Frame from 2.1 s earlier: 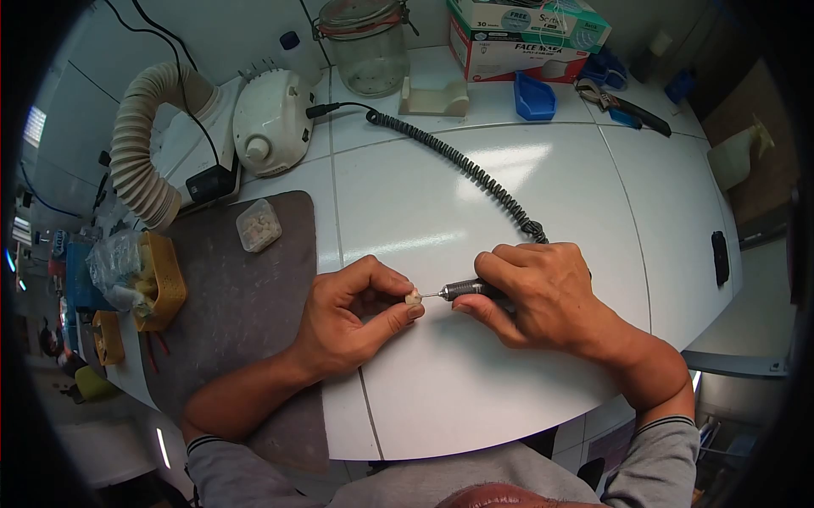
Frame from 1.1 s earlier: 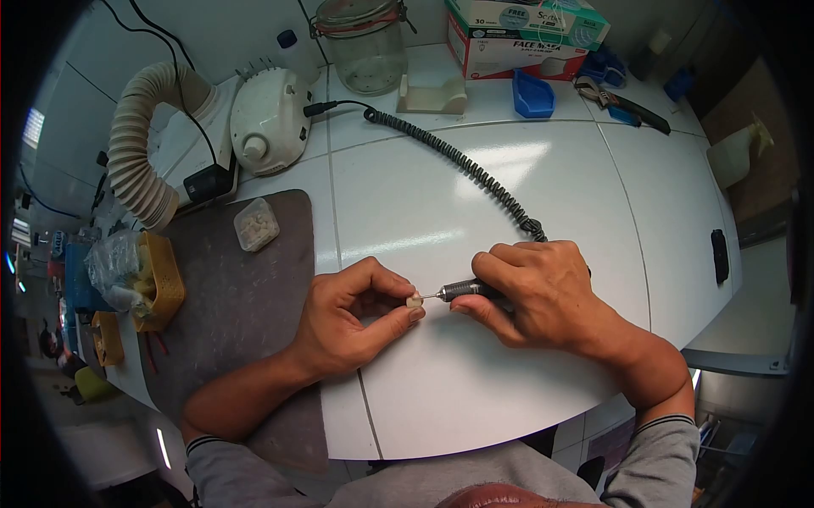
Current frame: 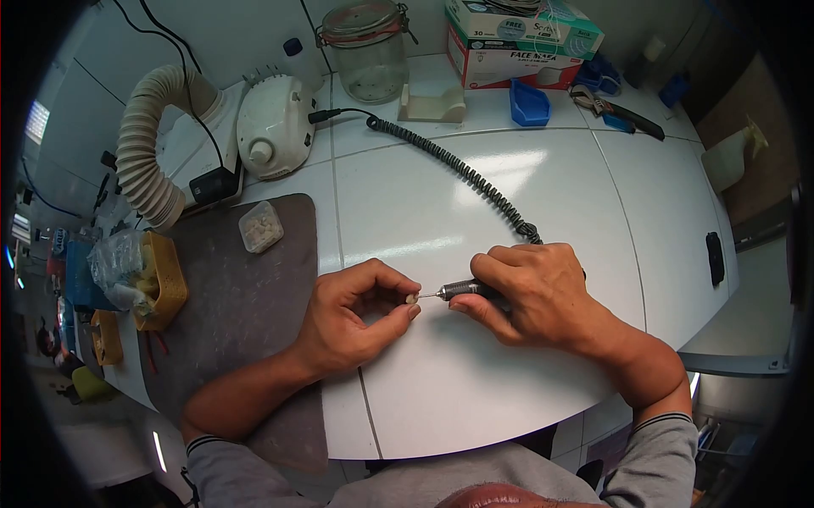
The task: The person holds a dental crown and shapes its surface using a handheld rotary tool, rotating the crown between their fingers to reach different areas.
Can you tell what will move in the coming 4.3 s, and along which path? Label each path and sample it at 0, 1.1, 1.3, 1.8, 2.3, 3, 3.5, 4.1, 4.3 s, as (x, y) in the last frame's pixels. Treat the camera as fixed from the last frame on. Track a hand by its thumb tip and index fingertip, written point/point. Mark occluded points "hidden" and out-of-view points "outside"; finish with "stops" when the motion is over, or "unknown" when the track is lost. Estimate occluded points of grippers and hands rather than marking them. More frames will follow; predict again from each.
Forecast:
left hand: (409, 314)/(411, 293) (410, 311)/(412, 291) (411, 311)/(413, 291) (415, 312)/(410, 293) (415, 311)/(407, 293) (416, 314)/(411, 303) (414, 310)/(403, 307) (414, 310)/(403, 307) (412, 309)/(398, 311)

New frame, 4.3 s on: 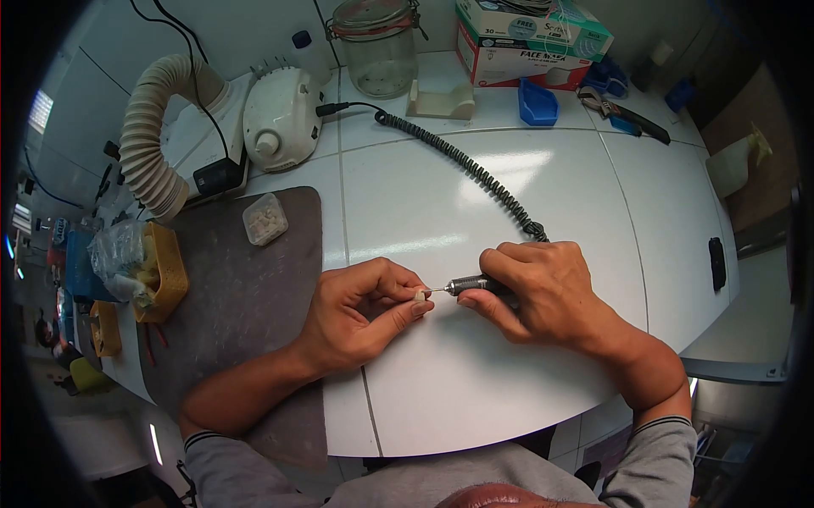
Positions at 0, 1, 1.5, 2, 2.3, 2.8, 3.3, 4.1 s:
left hand: (418, 305)/(403, 307) (422, 310)/(411, 307) (422, 307)/(410, 304) (422, 307)/(410, 305) (422, 307)/(411, 305) (422, 308)/(411, 305) (421, 308)/(406, 302) (420, 305)/(413, 284)

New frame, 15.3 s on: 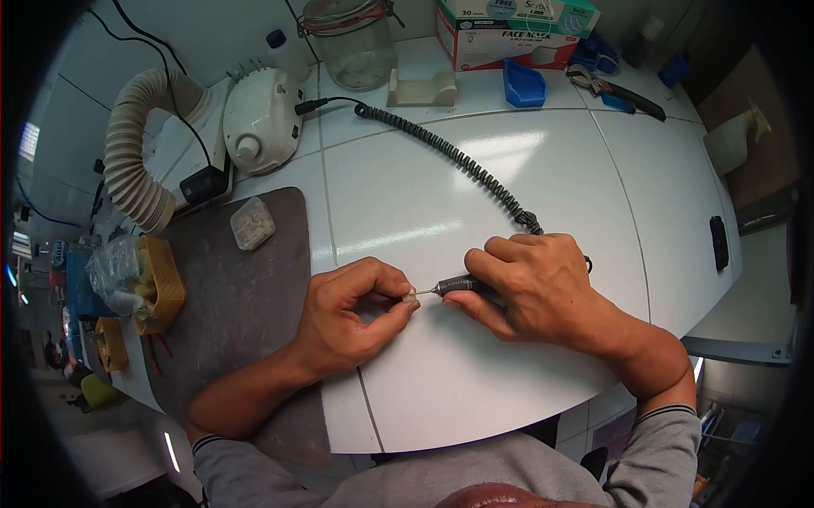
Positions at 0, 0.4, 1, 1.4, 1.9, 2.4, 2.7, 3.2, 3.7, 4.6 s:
left hand: (408, 307)/(402, 296) (412, 307)/(398, 303) (412, 306)/(398, 304) (411, 305)/(395, 307) (413, 306)/(399, 307) (411, 306)/(396, 310) (410, 306)/(394, 310) (411, 306)/(394, 312) (411, 305)/(396, 308) (409, 305)/(401, 285)

